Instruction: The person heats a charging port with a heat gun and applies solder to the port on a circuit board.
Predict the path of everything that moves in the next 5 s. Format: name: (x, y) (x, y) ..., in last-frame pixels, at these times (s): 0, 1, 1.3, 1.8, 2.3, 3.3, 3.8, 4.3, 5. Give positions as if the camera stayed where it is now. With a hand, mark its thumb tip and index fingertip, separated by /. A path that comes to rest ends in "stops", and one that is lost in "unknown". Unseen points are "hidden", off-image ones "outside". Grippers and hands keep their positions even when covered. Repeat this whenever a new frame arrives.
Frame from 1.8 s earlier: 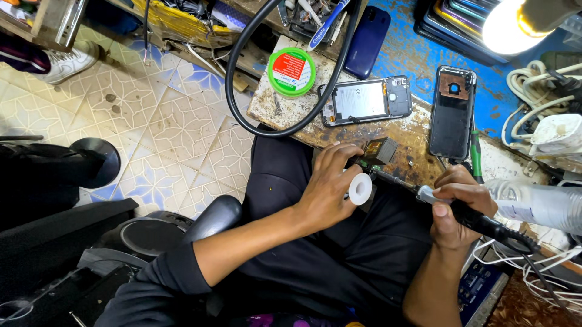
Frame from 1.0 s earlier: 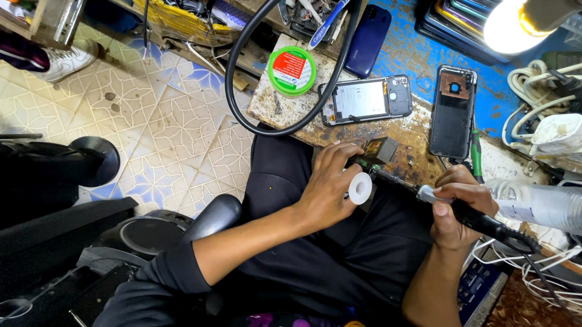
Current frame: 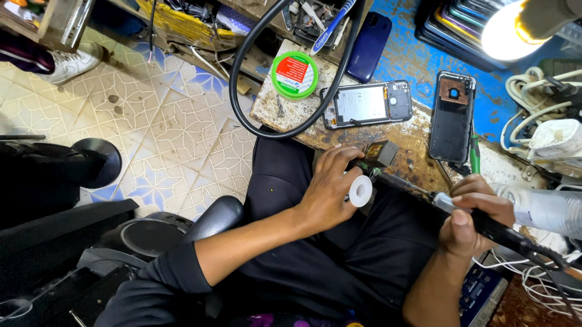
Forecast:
soldering iron: (450, 205) outside outside (494, 242) (462, 232) (457, 190) (474, 208) (541, 194) outside
white solder spool: (361, 191) (273, 114) (280, 114) (283, 124) (283, 132) stops
small green circuit board: (369, 168) (391, 183) stops
left hand: (358, 192)/(359, 178) (281, 127)/(264, 92) (296, 127)/(275, 92) (309, 139)/(275, 104) (455, 293)/(439, 263) (467, 220)/(472, 199) (491, 231)/(493, 227) (549, 212)/(544, 212) outside
right hand: (453, 212)/(450, 202) outside outside (479, 244)/(473, 237) (424, 232)/(437, 229) outside outside unknown

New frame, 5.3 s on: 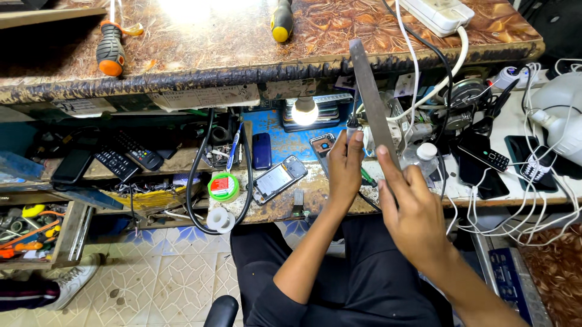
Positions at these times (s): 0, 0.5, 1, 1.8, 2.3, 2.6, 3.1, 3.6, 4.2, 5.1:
flat metal file: (374, 114) (370, 104) (386, 68) (381, 89) (383, 123) (367, 59) (403, 124) (408, 147) (401, 107) (413, 132)
left hand: (359, 134)/(358, 151) (356, 131)/(361, 149) (357, 132)/(360, 149) (358, 131)/(361, 151) (359, 135)/(360, 153) (359, 134)/(362, 151) (353, 133)/(352, 142) (356, 135)/(356, 137) (358, 141)/(352, 142) (364, 135)/(351, 139)
right hand: (381, 182)/(382, 148) (381, 168)/(378, 130) (381, 135)/(378, 93) (386, 157)/(386, 112) (391, 191)/(392, 153) (379, 125)/(376, 80) (409, 192)/(415, 152) (414, 210)/(419, 172) (402, 175)/(406, 135) (416, 199)/(423, 163)

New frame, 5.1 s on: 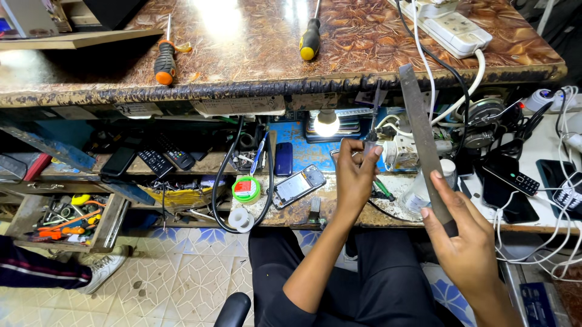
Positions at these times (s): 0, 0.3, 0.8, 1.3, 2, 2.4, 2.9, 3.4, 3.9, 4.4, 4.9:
soldering iron: (369, 147) (369, 148) (373, 151) (374, 149) (373, 150) (373, 156) (350, 201) (350, 216) (373, 259) (385, 251) (383, 237)
flat metal file: (426, 145) (398, 132) (390, 120) (392, 111) (388, 108) (413, 70) (408, 68) (396, 67) stops
left hand: (380, 147)/(368, 151) (380, 146)/(365, 149) (383, 148)/(375, 149) (380, 150)/(378, 152) (367, 147)/(384, 156) (366, 151)/(385, 166) (346, 201)/(364, 204) (352, 221)/(350, 222) (381, 263)/(373, 265) (368, 262)/(375, 265) (319, 243)/(328, 253)
right hand: (427, 211)/(435, 176) (404, 192)/(406, 157) (397, 181)/(398, 143) (401, 174)/(401, 137) (401, 165)/(396, 129) (416, 126)/(422, 85) (418, 91)/(416, 59) (366, 315)/(359, 314) (383, 300)/(398, 261) (382, 277)/(389, 256) (383, 244)/(388, 239)

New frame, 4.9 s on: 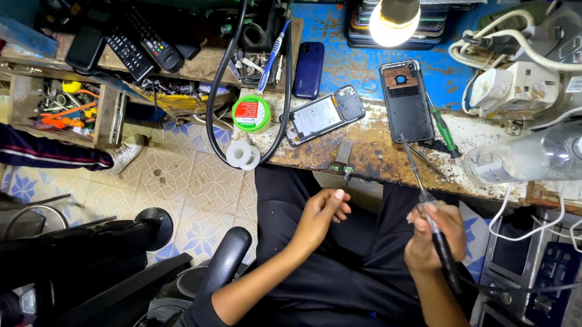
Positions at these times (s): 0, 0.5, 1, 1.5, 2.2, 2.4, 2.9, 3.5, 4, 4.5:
soldering iron: (430, 212) (369, 134) (376, 141) (387, 136) (395, 139) (394, 140) stops
small green circuit board: (341, 169) (339, 170) (337, 172) (334, 166) (337, 160) stops
small grey metal block: (344, 152) (344, 152) (357, 151) (368, 145) (369, 144) (370, 143) (369, 143) (368, 144) (366, 146) (363, 147)
left hand: (339, 191)/(348, 200) (348, 178)/(359, 188) (344, 179)/(353, 192) (336, 172)/(338, 193) (325, 164)/(336, 171) (328, 164)/(333, 169) (330, 165)/(330, 174) (331, 165)/(330, 174) (331, 170)/(335, 183) (311, 170)/(304, 169)
right hand: (428, 223)/(438, 214) (342, 161)/(355, 128) (346, 161)/(362, 138) (359, 154)/(374, 130) (365, 156)/(383, 132) (365, 156)/(382, 132) (365, 156)/(381, 131) (365, 155)/(380, 131) stops

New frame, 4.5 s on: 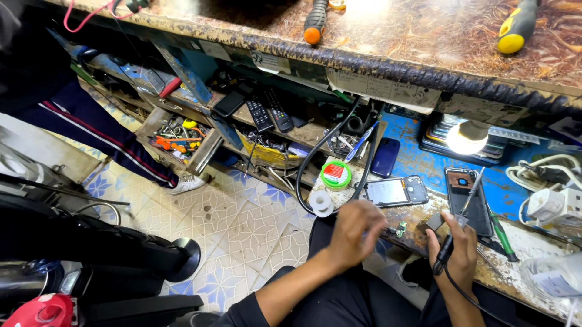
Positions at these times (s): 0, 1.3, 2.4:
soldering iron: (458, 223) (463, 219) outside
green-lidded flux tub: (336, 174) (338, 172) (349, 169)
small grey metal block: (435, 222) (433, 224) (446, 228)
left hand: (389, 226)/(384, 223) (353, 186)/(321, 161) (369, 184)/(340, 154)
right hand: (429, 233)/(448, 214) (431, 229)/(448, 212) outside

